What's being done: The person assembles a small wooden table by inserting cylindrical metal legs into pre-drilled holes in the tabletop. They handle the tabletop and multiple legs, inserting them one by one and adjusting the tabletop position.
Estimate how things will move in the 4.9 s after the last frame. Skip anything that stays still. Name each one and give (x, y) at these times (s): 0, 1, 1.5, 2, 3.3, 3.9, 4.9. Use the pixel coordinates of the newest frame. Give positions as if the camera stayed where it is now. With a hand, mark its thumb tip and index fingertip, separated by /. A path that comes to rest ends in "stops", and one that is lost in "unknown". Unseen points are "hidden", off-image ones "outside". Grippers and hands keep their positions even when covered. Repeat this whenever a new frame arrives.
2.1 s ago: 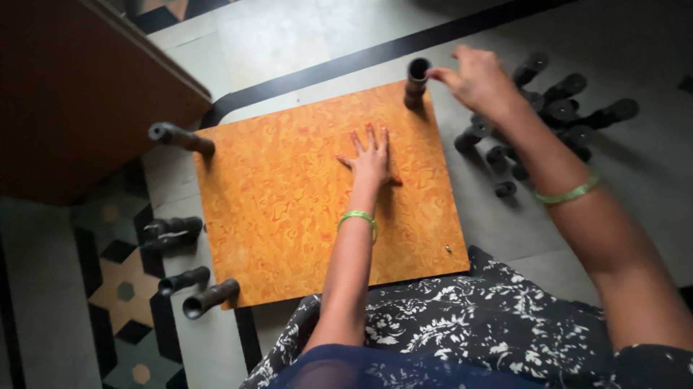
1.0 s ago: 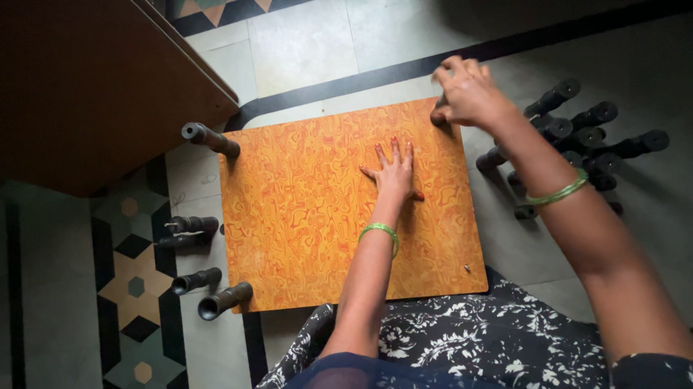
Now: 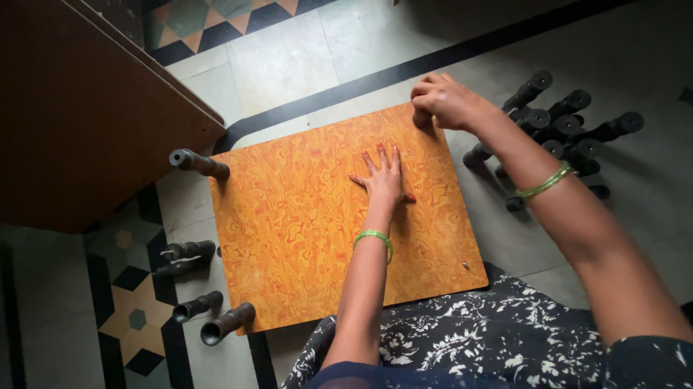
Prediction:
orange wooden tabletop: (345, 218) (345, 218) (345, 218) (345, 218) (345, 218) (345, 218) (376, 222)
black cylindrical table leg: (426, 108) (428, 108) (457, 99) (492, 139) (534, 184) (523, 173) hidden
left hand: (415, 202)/(394, 147) (413, 202)/(395, 148) (413, 199)/(394, 150) (454, 172)/(432, 148) (410, 231)/(409, 201) (418, 244)/(420, 201) (311, 222)/(259, 219)
right hand: (434, 116)/(417, 110) (426, 113)/(424, 96) (486, 66)/(474, 80) (518, 117)/(502, 131) (533, 204)/(532, 191) (512, 187)/(521, 172) (463, 193)/(475, 146)

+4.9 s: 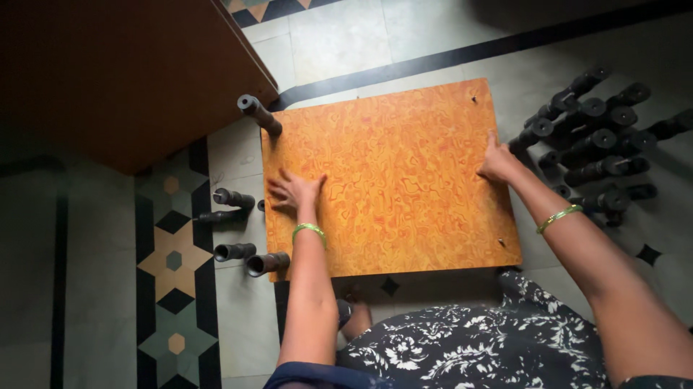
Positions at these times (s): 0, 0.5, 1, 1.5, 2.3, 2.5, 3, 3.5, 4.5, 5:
orange wooden tabletop: (388, 182) (388, 180) (389, 181) (398, 171) stops
black cylindrical table leg: (264, 119) (264, 119) (264, 119) (266, 111) (246, 103) (233, 103) stops
short black leg cap: (248, 105) (248, 105) (248, 105) (248, 105) (241, 87) (231, 89) (240, 89) (233, 88) (241, 89) (246, 92)
left hand: (326, 177)/(278, 167) (317, 178)/(269, 172) (315, 169)/(294, 167) (294, 114)/(266, 93) (277, 93)/(268, 74) (271, 90)/(259, 79) (285, 92)/(261, 83) (269, 91)/(262, 85) (277, 98)/(265, 89) (280, 97)/(264, 87)
right hand: (477, 172)/(496, 128) (487, 165)/(496, 118) (464, 141)/(466, 135) (345, 174)/(342, 129) (341, 168)/(338, 122) (341, 168)/(338, 123) (326, 138)/(333, 124) (261, 95)/(262, 79) (266, 100)/(262, 81) (268, 101)/(264, 84)

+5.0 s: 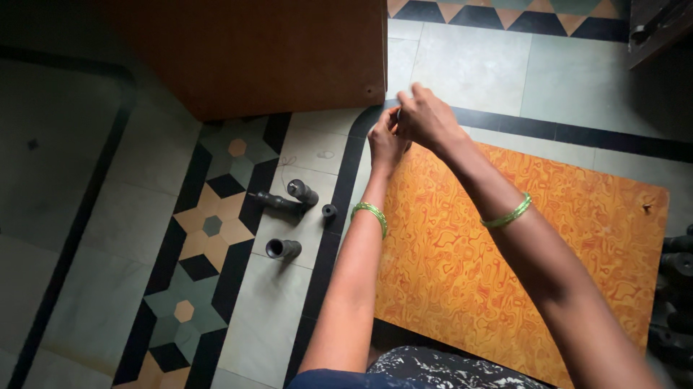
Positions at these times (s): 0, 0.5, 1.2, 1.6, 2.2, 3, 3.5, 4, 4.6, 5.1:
black cylindrical table leg: (400, 128) (404, 122) (402, 121) (406, 120) (406, 123) (404, 127) (404, 124) (406, 132) (405, 127) (419, 123)
short black leg cap: (404, 113) (441, 121) (449, 185) stops
left hand: (411, 122)/(400, 106) (420, 126)/(403, 107) (414, 130)/(394, 115) (418, 135)/(396, 109) (410, 143)/(395, 101) (414, 145)/(397, 114) (416, 150)/(396, 116) (409, 148)/(401, 118) (412, 153)/(398, 123) (410, 151)/(406, 125)
right hand: (402, 123)/(407, 105) (437, 133)/(441, 123) (470, 206)/(465, 172) (469, 199)/(465, 176) (469, 197)/(461, 175) (469, 198)/(461, 176) (470, 197)/(462, 177) (469, 201)/(461, 179) stops

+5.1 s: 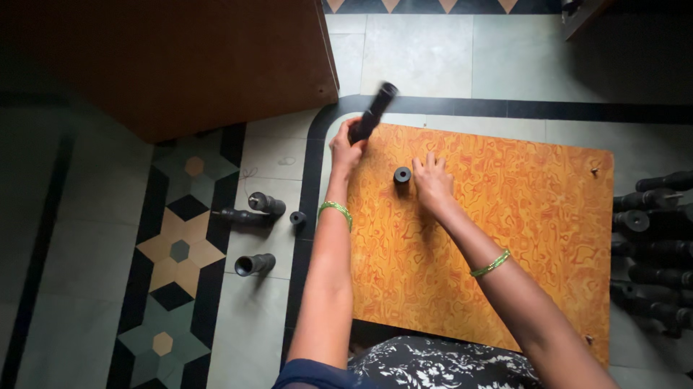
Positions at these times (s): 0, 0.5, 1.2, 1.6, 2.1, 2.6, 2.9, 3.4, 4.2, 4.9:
orange wooden tabletop: (479, 233) (479, 233) (479, 233) (479, 233) (479, 233) (479, 233) (479, 233) (467, 213) (472, 206) (475, 198)
black cylindrical table leg: (372, 113) (391, 80) (620, 209) (581, 269) (571, 279) hidden hidden hidden hidden hidden
black cylindrical table leg: hidden hidden (340, 284) (340, 284) (340, 284) (340, 284) (340, 284) (340, 284) (340, 284) (352, 244)
left hand: (366, 143)/(359, 118) (402, 115)/(392, 98) (521, 217)/(524, 193) (463, 238)/(466, 203) (461, 239)/(467, 210) (417, 184)/(416, 166) (354, 188)/(345, 173) (349, 221)/(330, 177) (346, 198)/(337, 162) (334, 219)/(342, 202)
right hand: (426, 186)/(420, 164) (423, 169)/(426, 156) (648, 213)/(665, 203) (578, 281)/(591, 261) (571, 290)/(581, 267) (447, 230)/(451, 215) (380, 269)/(369, 239) (470, 217)/(499, 186) (540, 210)/(583, 192) (341, 232)/(346, 204)

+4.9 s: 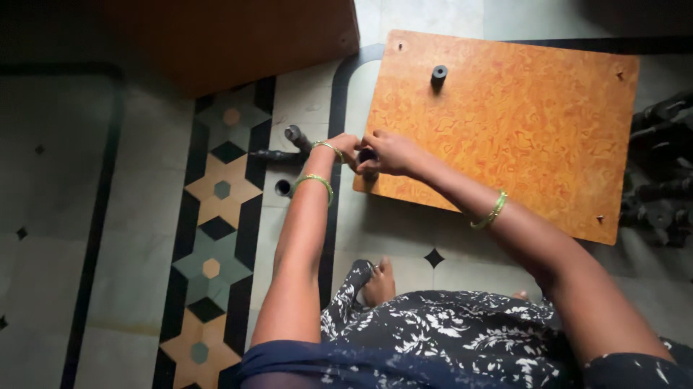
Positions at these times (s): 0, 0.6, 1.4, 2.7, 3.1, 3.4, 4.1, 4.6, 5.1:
black cylindrical table leg: (368, 163) (361, 164) (361, 161) (362, 161) (362, 161) (360, 162) (360, 163) (361, 160) (430, 108)
left hand: (355, 169)/(364, 154) (362, 162)/(366, 149) (364, 167)/(368, 151) (366, 171)/(368, 150) (365, 172)/(367, 151) (365, 174)/(366, 153) (367, 176)/(366, 155) (364, 176)/(367, 157) (410, 134)/(402, 119)
right hand: (361, 172)/(366, 147) (369, 168)/(363, 162) (361, 179)/(357, 147) (364, 163)/(357, 143) (364, 168)/(355, 146) (359, 164)/(350, 147) (363, 167)/(357, 148) (369, 171)/(355, 145) (441, 106)/(437, 88)

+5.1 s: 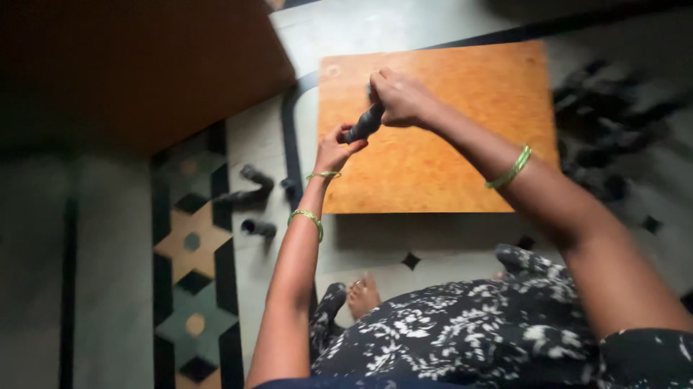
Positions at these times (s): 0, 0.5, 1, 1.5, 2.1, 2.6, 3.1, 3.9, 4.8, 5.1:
black cylindrical table leg: (366, 122) (533, 56) (676, 132) (673, 153) (634, 156) hidden hidden hidden hidden hidden
short black leg cap: (370, 78) (370, 78) (370, 78) (370, 78) (370, 78) (370, 78) (370, 78) (383, 81) (546, 72) (648, 76)
left hand: (365, 144)/(356, 131) (464, 121)/(450, 104) (428, 156)/(432, 130) (425, 155)/(432, 128) (433, 159)/(439, 127) (427, 168)/(442, 143) (383, 144)/(373, 115) (390, 106)/(380, 94) (442, 161)/(432, 134) (434, 173)/(428, 129)
right hand: (387, 113)/(379, 98) (513, 79)/(537, 44) (668, 125)/outside (668, 147)/outside (632, 157)/(665, 140) (636, 89)/(662, 72) (445, 157)/(459, 111) (433, 162)/(448, 106) (519, 95)/(541, 77) (618, 96)/(634, 78)

